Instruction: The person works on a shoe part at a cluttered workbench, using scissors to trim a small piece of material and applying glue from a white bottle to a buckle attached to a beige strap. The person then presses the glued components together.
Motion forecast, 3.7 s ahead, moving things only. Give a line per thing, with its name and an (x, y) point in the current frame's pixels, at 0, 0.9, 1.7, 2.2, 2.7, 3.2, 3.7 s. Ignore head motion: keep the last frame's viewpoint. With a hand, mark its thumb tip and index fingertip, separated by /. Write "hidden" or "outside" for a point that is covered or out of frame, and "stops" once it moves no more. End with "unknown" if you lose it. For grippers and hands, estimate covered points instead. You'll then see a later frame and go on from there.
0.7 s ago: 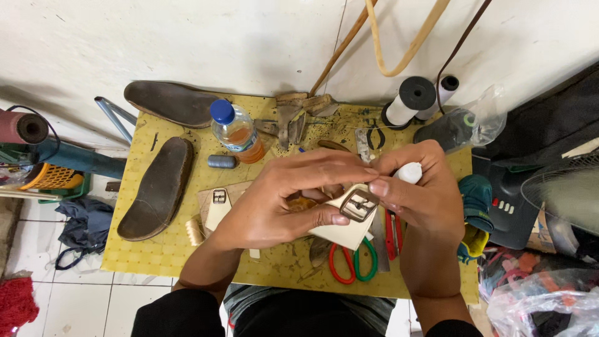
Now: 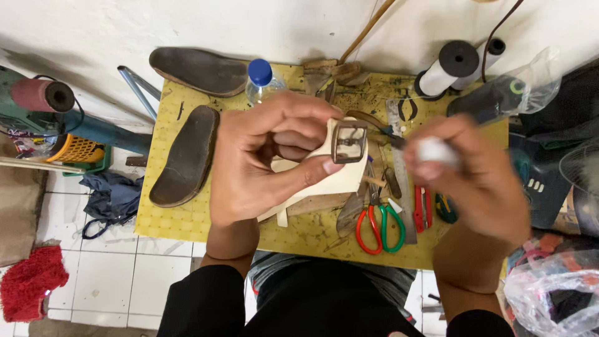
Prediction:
beige strap with metal buckle: (335, 165) (347, 168) (359, 169) (373, 159) (398, 179) (406, 202) (403, 206)
small white glue bottle: (434, 154) hidden (330, 197) (330, 197) hidden hidden hidden
scissors with red and green handles: (377, 213) (377, 213) (376, 212) (402, 232) (438, 245) (460, 266) (462, 271)
left hand: (347, 158)/(335, 113) (348, 173)/(342, 131) (348, 168)/(355, 140) (361, 170)/(363, 153) (392, 202)/(384, 206) (393, 208)/(386, 202) (392, 211)/(384, 212)
right hand: (417, 163)/(409, 147) (329, 196)/(339, 193) (368, 239)/(373, 216) (399, 247)/(404, 217) (401, 240)/(444, 224) (414, 253)/(463, 242) (414, 251)/(460, 245)

